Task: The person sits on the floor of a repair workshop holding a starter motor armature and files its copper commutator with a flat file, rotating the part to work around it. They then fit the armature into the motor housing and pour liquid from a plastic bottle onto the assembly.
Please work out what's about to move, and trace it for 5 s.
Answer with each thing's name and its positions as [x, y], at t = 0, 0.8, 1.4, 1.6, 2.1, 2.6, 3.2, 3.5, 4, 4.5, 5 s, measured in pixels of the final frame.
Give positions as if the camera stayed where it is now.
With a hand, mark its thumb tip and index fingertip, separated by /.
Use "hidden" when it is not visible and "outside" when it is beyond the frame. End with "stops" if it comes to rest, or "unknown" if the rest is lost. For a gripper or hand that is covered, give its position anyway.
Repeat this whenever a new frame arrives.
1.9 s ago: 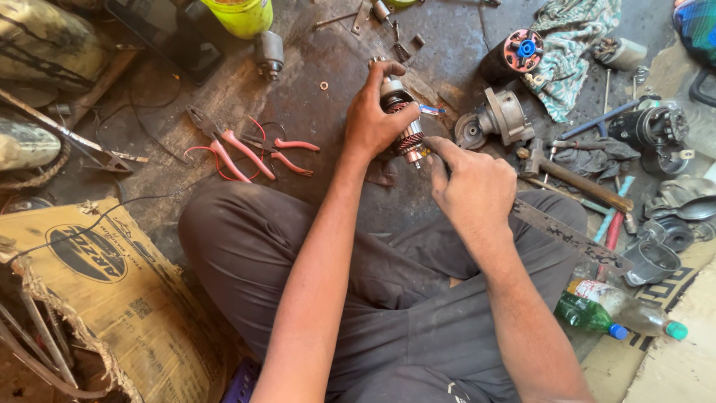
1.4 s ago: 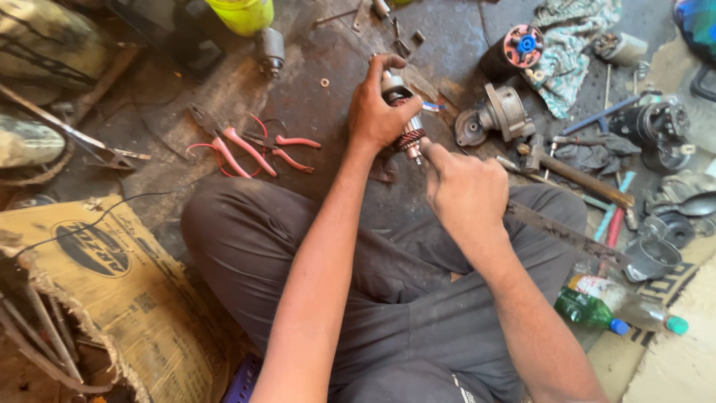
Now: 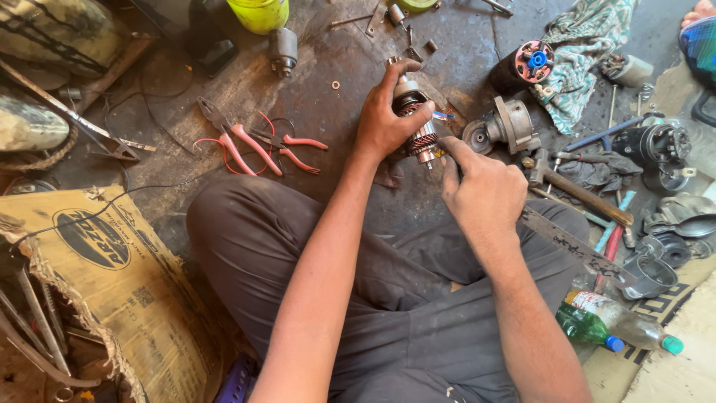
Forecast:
long flat metal file blade: [535, 218] [542, 214] [545, 266] [539, 230] [536, 216] [537, 213] [539, 214] [541, 212] [516, 249] [539, 222] [538, 211]
left hand: [431, 106]/[415, 64] [430, 104]/[416, 65] [434, 99]/[419, 57] [437, 105]/[414, 74] stops
right hand: [444, 159]/[443, 143] [443, 162]/[440, 145] [465, 204]/[470, 189] [458, 169]/[461, 155] [444, 156]/[447, 142] [443, 158]/[444, 141] [446, 157]/[445, 142] [448, 158]/[447, 141] [438, 237]/[432, 228] [451, 160]/[451, 149] [444, 156]/[446, 140]

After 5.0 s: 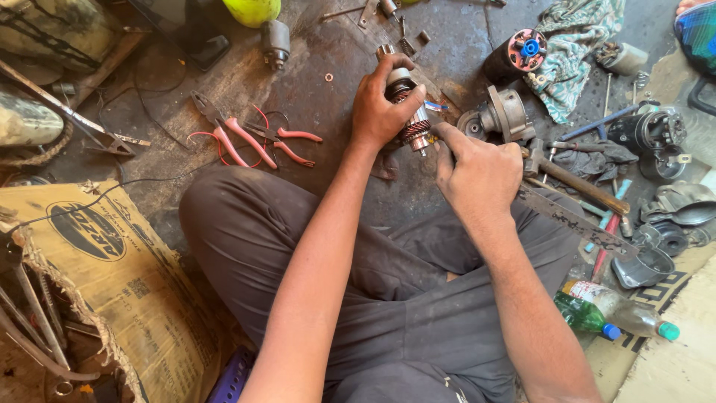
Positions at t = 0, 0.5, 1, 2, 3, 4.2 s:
long flat metal file blade: [531, 198] [532, 197] [531, 203] [537, 213] [532, 195] [531, 199]
right hand: [437, 145]/[438, 129] [436, 146]/[436, 128] [440, 149]/[437, 128] [451, 151]/[453, 139] [433, 146]/[435, 130] [435, 146]/[436, 130]

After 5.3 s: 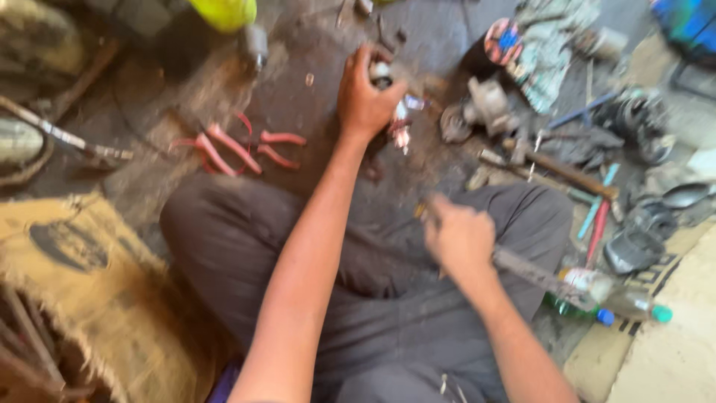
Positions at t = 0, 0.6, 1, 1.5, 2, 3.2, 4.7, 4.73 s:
long flat metal file blade: [509, 260] [503, 198] [509, 201] [507, 198] [514, 199] [508, 194] [514, 191] [514, 190]
left hand: [398, 82]/[381, 61] [404, 79]/[388, 61] [403, 80]/[387, 60] [402, 80]/[387, 62] [401, 78]/[386, 58] [402, 77]/[388, 59] [412, 77]/[391, 53] [412, 77]/[392, 53]
right hand: [423, 218]/[426, 200] [419, 141]/[416, 125] [417, 143]/[416, 131] [419, 144]/[415, 128] [424, 169]/[422, 159] [423, 139]/[420, 126] [431, 132]/[430, 114] [431, 131]/[430, 114]

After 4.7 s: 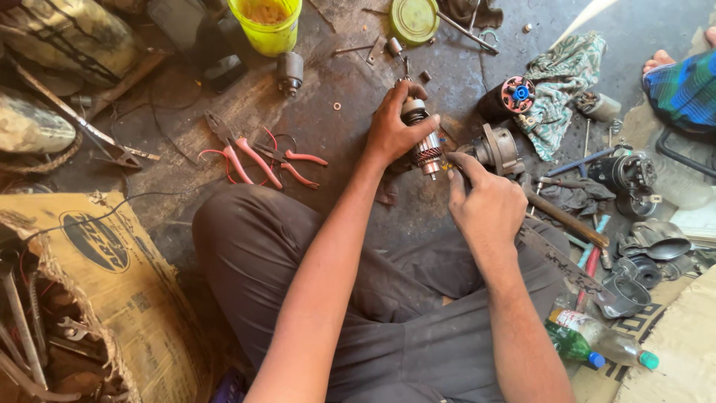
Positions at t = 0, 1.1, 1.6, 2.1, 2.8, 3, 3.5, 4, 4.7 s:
long flat metal file blade: [525, 234] [528, 233] [532, 245] [522, 251] [527, 230] [528, 230] [526, 233] [526, 264] [518, 235]
right hand: [451, 172]/[452, 156] [447, 174]/[444, 163] [446, 203]/[446, 197] [457, 181]/[461, 164] [447, 170]/[447, 156] [447, 173]/[448, 158] [444, 176]/[446, 166] [456, 203]/[463, 184] [442, 174]/[446, 157]

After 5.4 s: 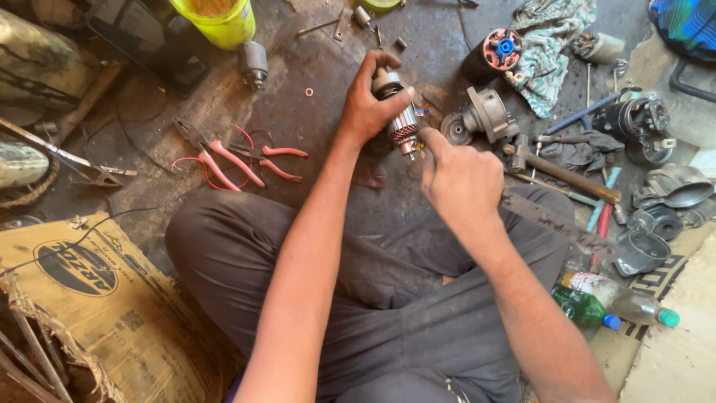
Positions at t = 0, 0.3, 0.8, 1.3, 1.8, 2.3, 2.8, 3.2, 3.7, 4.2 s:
long flat metal file blade: [517, 204] [529, 231] [512, 207] [517, 205] [518, 206] [515, 201] [500, 224] [515, 220] [515, 194] [524, 197]
left hand: [410, 93]/[394, 68] [409, 90]/[396, 61] [411, 93]/[396, 57] [412, 93]/[397, 56] [411, 94]/[398, 58] [416, 93]/[392, 55] [412, 87]/[390, 52] [410, 88]/[397, 67] stops
right hand: [425, 153]/[426, 133] [438, 200]/[434, 180] [426, 148]/[428, 129] [426, 145]/[427, 128] [427, 147]/[427, 128] [424, 150]/[423, 129] [422, 207]/[421, 202] [437, 160]/[440, 143] [429, 143]/[426, 134] [430, 142]/[426, 132]

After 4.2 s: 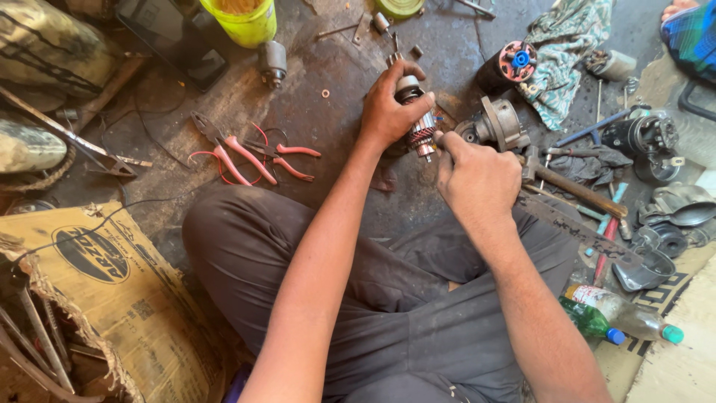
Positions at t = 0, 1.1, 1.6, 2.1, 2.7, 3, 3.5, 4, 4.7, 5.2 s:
starter motor armature with copper windings: [415, 110] [415, 110] [417, 107] [404, 108] [403, 151] [405, 146] [484, 194] [413, 230] [307, 180] [326, 176]
long flat metal file blade: [535, 208] [535, 206] [517, 218] [507, 197] [493, 168] stops
grey cast metal motor end housing: [493, 127] [493, 127] [493, 127] [493, 127] [493, 127] [493, 127] [493, 127] [493, 127] [496, 119] [408, 112]
left hand: [430, 97]/[416, 77] [431, 96]/[417, 76] [429, 94]/[416, 74] [388, 61]/[368, 32] [374, 75]/[367, 63] [400, 90]/[391, 82] [469, 173]/[507, 69] [428, 246]/[427, 215] [295, 171]/[311, 144] [329, 173]/[328, 142]
right hand: [444, 150]/[441, 140] [440, 153]/[439, 141] [434, 211]/[438, 210] [465, 178]/[484, 134] [390, 179]/[429, 144] [394, 194]/[433, 158] [498, 230]/[484, 189] [473, 236]/[460, 224] [480, 134]/[525, 99] [385, 143]/[424, 77]

